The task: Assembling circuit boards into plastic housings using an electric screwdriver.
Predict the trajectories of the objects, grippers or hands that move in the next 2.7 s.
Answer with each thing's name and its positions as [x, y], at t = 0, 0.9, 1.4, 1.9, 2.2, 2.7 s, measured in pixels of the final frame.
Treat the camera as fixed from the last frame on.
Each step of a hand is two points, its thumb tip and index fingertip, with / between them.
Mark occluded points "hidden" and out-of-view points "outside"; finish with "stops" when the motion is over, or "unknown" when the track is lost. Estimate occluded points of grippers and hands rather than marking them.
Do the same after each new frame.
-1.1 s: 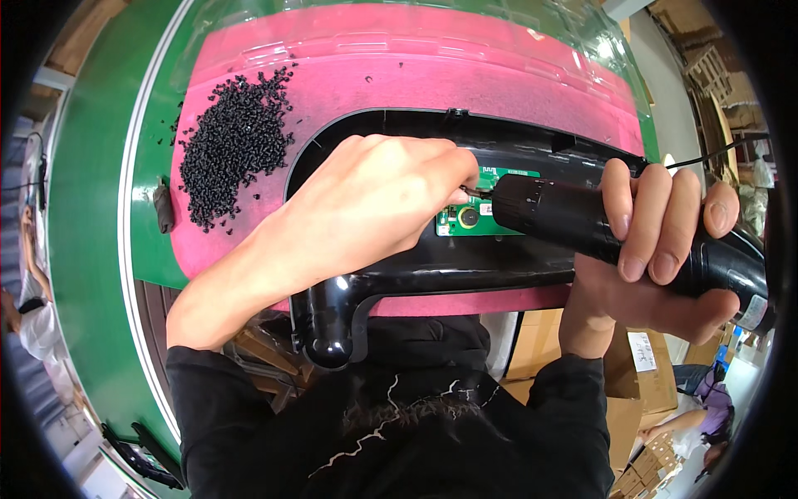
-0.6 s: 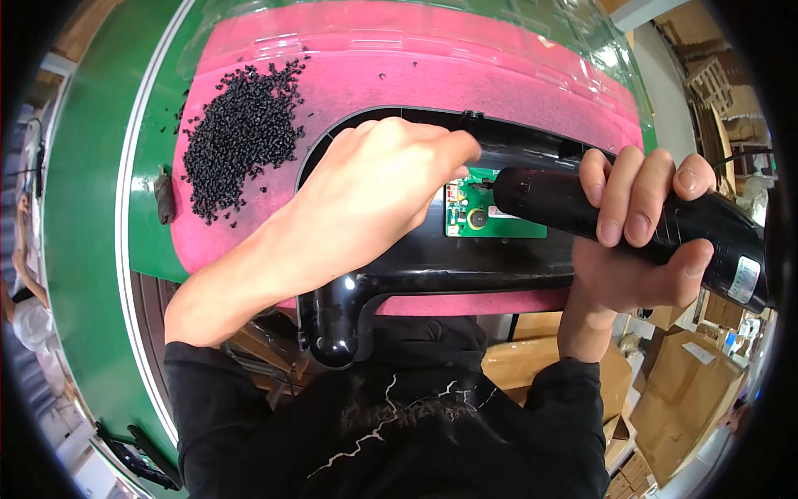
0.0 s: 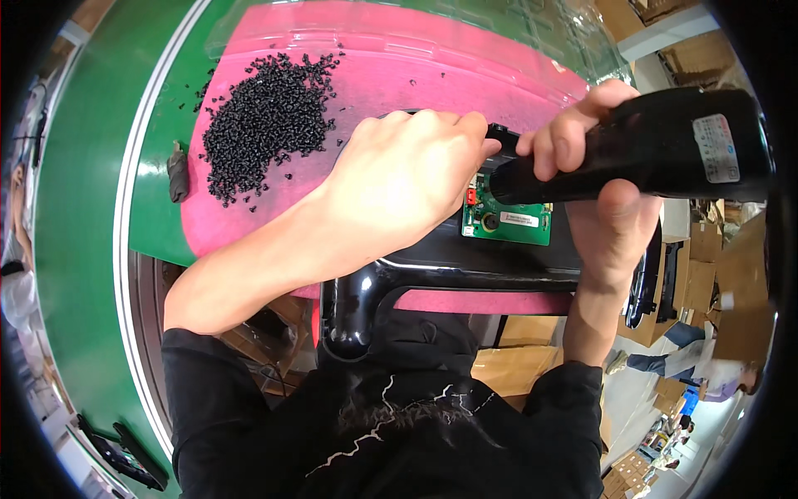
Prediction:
black electric screwdriver: [623, 152] [642, 218] [654, 228] [638, 235] [631, 235] [634, 247]
left hand: [476, 155]/[455, 148] [489, 199]/[488, 179] [488, 181]/[499, 174] [496, 156]/[476, 160] [493, 173]/[485, 161] [492, 180]/[489, 169]
right hand: [628, 204]/[582, 72] [721, 310]/[716, 179] [700, 327]/[702, 164] [654, 351]/[668, 178] [658, 334]/[672, 152] [649, 360]/[664, 198]

